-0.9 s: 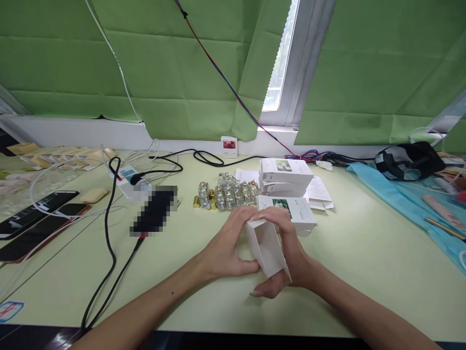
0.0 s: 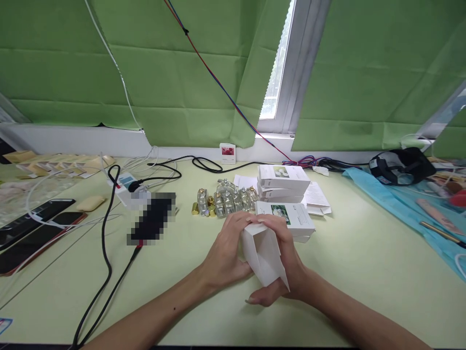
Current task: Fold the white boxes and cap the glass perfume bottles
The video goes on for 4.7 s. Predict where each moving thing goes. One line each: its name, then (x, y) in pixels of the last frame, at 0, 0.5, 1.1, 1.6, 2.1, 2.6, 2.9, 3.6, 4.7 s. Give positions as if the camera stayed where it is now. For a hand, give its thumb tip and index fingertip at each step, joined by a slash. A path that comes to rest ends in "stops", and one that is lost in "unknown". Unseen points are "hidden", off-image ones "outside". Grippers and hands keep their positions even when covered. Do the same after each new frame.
plain white cardboard insert: (265, 254) (251, 233) (238, 215) (241, 216) (243, 217) (243, 217) (242, 218) (226, 216) (232, 225)
white box with orange flower picture: (282, 192) (282, 192) (282, 192) (282, 192) (278, 192) (279, 181) (280, 182) (269, 219) (282, 223)
white box with yellow-green picture: (283, 176) (283, 176) (283, 176) (283, 176) (279, 176) (282, 168) (287, 170) (266, 199) (273, 185)
left hand: (259, 252)/(261, 221) (252, 240)/(245, 211) (251, 229)/(236, 205) (253, 232)/(238, 208) (253, 234)/(238, 208) (254, 235)/(239, 209) (256, 236)/(240, 208) (235, 232)/(247, 215) (233, 241)/(256, 215)
right hand: (243, 308)/(263, 223) (237, 296)/(261, 210) (267, 219)/(266, 201) (281, 192)/(277, 162) (288, 194)/(276, 166) (289, 191)/(278, 165) (295, 194)/(278, 163) (280, 225)/(261, 186) (281, 202)/(270, 174)

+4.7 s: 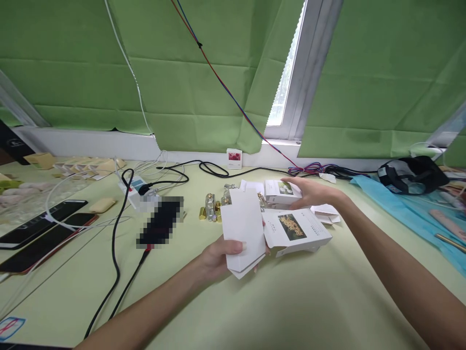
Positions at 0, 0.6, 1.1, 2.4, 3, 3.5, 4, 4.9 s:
plain white cardboard insert: (243, 231) (241, 227) (238, 223) (233, 219) (222, 212) (207, 203) (211, 207) (221, 209)
white box with orange flower picture: (295, 231) (295, 231) (285, 226) (281, 231) (287, 235) (266, 249) (263, 262) (258, 269)
left hand: (246, 247)/(267, 222) (243, 240)/(262, 216) (241, 236)/(257, 213) (240, 235)/(255, 210) (226, 228)/(244, 195) (214, 220)/(229, 186) (223, 234)/(236, 195) (236, 236)/(246, 208)
right hand: (290, 209)/(278, 180) (281, 226)/(268, 192) (277, 248)/(257, 200) (294, 247)/(273, 196) (291, 245)/(282, 201) (270, 234)/(259, 220) (263, 233)/(249, 229) (260, 242)/(257, 252)

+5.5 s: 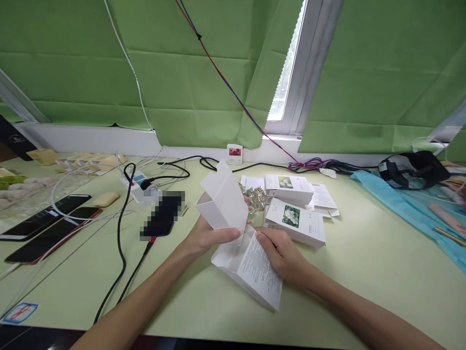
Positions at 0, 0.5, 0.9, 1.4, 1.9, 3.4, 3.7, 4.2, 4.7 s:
plain white cardboard insert: (224, 201) (225, 204) (229, 206) (233, 208) (237, 210) (238, 208) stops
white box with orange flower picture: (253, 268) (260, 266) (261, 263) (261, 262) (261, 263) (262, 262) (263, 261) (262, 260) (262, 257)
left hand: (239, 232)/(244, 199) (242, 234)/(244, 201) (246, 240)/(249, 204) (249, 238)/(254, 209) (253, 240)/(256, 211) (248, 240)/(258, 211) (249, 241)/(259, 211) (247, 243)/(255, 220) (240, 240)/(255, 217)
right hand: (256, 233)/(259, 250) (262, 225)/(268, 243) (264, 222)/(269, 240) (264, 222)/(267, 240) (263, 223)/(270, 242) (262, 223)/(271, 241) (263, 222)/(270, 240) (266, 221)/(272, 239) (267, 220)/(274, 238)

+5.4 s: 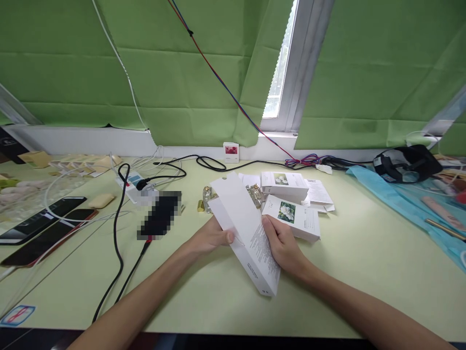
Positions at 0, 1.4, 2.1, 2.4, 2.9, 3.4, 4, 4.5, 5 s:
white box with orange flower picture: (257, 255) (257, 253) (255, 249) (254, 247) (250, 242) (243, 231) (247, 221) (247, 219) (246, 217)
left hand: (231, 236)/(251, 217) (216, 205)/(242, 199) (228, 215)/(239, 193) (230, 212)/(241, 197) (232, 205)/(239, 193) (230, 201)/(235, 189) (236, 212)/(239, 197) (237, 217)/(234, 204) (237, 218)/(231, 205)
right hand: (263, 217)/(269, 236) (263, 215)/(272, 234) (263, 216)/(270, 235) (264, 215)/(268, 234) (264, 218)/(255, 222) (257, 228)/(256, 211) (261, 224)/(268, 206) (260, 226)/(268, 205) (259, 230)/(261, 206)

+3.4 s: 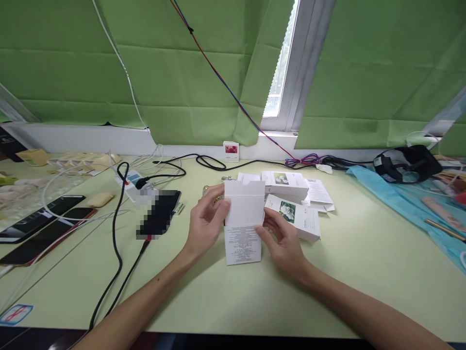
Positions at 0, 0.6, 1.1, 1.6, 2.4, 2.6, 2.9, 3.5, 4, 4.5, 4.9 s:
white box with orange flower picture: (243, 230) (247, 221) stops
left hand: (230, 200)/(235, 189) (236, 211)/(239, 197) (238, 216)/(234, 204) (237, 217)/(231, 204) (237, 218)/(233, 209) (237, 218)/(234, 211) (238, 218)/(235, 213) (236, 220)/(236, 221) (240, 225)/(237, 225) (247, 223)/(239, 226) (244, 217)/(237, 225)
right hand: (257, 227)/(257, 211) (261, 224)/(268, 205) (260, 226)/(268, 205) (259, 230)/(261, 205) (260, 228)/(260, 214) (260, 227)/(261, 215) (261, 227)/(261, 217) (262, 227)/(261, 223) stops

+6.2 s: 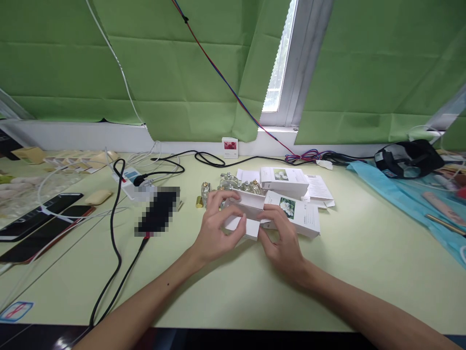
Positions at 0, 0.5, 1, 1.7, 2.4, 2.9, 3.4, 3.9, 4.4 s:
white box with orange flower picture: (248, 215) (248, 214) (248, 214) (247, 213) (247, 213) (249, 221) (250, 226) (240, 209) (240, 209)
left hand: (243, 215)/(244, 220) (243, 215)/(244, 221) (243, 215)/(244, 219) (243, 212)/(243, 215) (245, 212)/(243, 217) (253, 230)/(254, 213) (245, 213)/(247, 215) (225, 192)/(224, 196) (222, 191)/(226, 193)
right hand: (263, 226)/(258, 222) (262, 225)/(256, 221) (262, 224)/(257, 218) (263, 222)/(257, 216) (263, 223)/(257, 215) (266, 220)/(262, 211) (263, 219)/(268, 198) (256, 224)/(261, 203) (270, 210)/(239, 217)

